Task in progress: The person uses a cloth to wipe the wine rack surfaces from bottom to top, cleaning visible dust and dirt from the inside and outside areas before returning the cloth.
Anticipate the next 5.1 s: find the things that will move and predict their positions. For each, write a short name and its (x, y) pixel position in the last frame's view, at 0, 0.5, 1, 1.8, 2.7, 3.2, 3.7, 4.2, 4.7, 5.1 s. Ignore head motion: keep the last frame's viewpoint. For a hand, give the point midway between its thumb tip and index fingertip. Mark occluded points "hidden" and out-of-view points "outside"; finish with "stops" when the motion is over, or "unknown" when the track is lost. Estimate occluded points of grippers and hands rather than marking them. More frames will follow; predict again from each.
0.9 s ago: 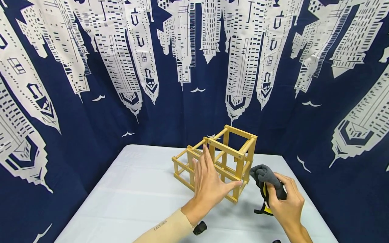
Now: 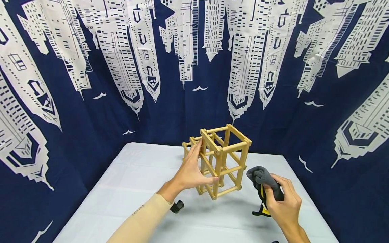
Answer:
stepped wooden wine rack: (218, 162) (212, 160) (214, 159) (213, 159) (213, 159) (213, 159) (213, 159) (212, 150) (213, 157) (212, 158)
gray and yellow cloth: (263, 181) (253, 183) (216, 192) (213, 194) (201, 194) (204, 178) (198, 191) (205, 160) (202, 173) (216, 176)
left hand: (214, 157) (204, 155) (205, 155) (204, 154) (203, 154) (203, 150) (202, 149) (200, 145) (199, 145) (203, 149)
right hand: (273, 178) (261, 180) (223, 190) (218, 196) (207, 195) (211, 178) (203, 193) (212, 158) (209, 172) (222, 176)

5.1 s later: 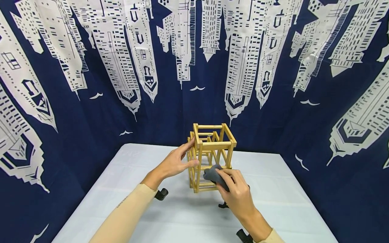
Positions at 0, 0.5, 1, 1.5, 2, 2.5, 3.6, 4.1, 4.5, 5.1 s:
stepped wooden wine rack: (211, 157) (212, 157) (212, 158) (212, 158) (211, 158) (212, 159) (204, 161) (211, 159) stops
gray and yellow cloth: (215, 175) (211, 177) (218, 186) (225, 186) (233, 150) (222, 192) (207, 146) (223, 145) (237, 144) (227, 171)
right hand: (221, 175) (218, 177) (222, 186) (231, 186) (241, 151) (227, 193) (214, 146) (234, 143) (244, 141) (233, 173)

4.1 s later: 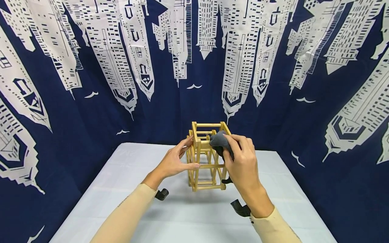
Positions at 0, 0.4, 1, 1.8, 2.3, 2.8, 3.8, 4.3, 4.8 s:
gray and yellow cloth: (221, 143) (234, 142) (224, 169) (226, 189) (241, 182) (239, 181) (237, 182) (214, 191) (195, 193)
left hand: (201, 150) (200, 150) (200, 149) (197, 149) (190, 151) (220, 168) (197, 163) (184, 154) (182, 152)
right hand: (231, 141) (241, 139) (230, 171) (235, 186) (250, 179) (248, 178) (244, 179) (218, 190) (199, 192)

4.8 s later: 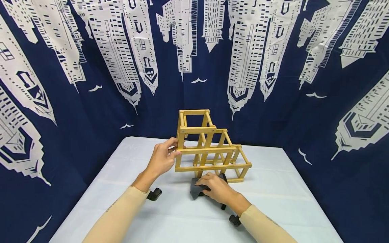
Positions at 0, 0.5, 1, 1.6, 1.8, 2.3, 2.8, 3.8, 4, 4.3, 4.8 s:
gray and yellow cloth: (198, 189) (198, 191) (212, 190) (241, 187) (225, 188) (195, 188) (198, 179) (202, 178) (210, 180) (220, 178) (218, 182)
right hand: (203, 189) (201, 191) (215, 188) (243, 185) (228, 185) (198, 187) (204, 181) (208, 180) (217, 181) (226, 179) (224, 181)

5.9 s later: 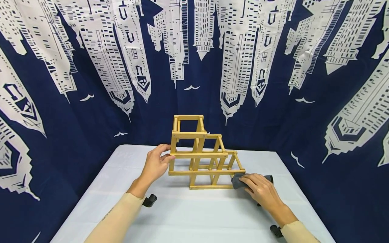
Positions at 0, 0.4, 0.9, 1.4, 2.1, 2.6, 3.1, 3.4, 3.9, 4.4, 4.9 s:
gray and yellow cloth: (241, 182) (238, 190) (240, 182) (250, 182) (206, 180) (173, 180) (193, 179) (220, 176) (244, 174) (227, 168) (225, 171)
right hand: (244, 182) (244, 191) (246, 182) (256, 178) (212, 177) (179, 178) (200, 176) (228, 173) (251, 170) (234, 163) (231, 167)

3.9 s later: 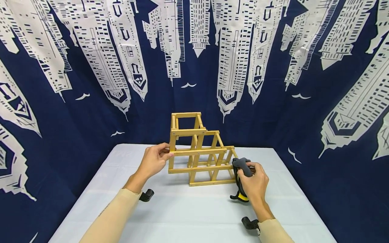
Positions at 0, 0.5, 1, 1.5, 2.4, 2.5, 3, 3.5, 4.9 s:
gray and yellow cloth: (241, 171) (224, 165) (222, 169) (222, 167) (198, 169) (197, 172) (198, 166) (183, 171) (181, 170)
right hand: (249, 167) (231, 160) (229, 164) (229, 163) (203, 165) (201, 167) (204, 162) (188, 166) (187, 165)

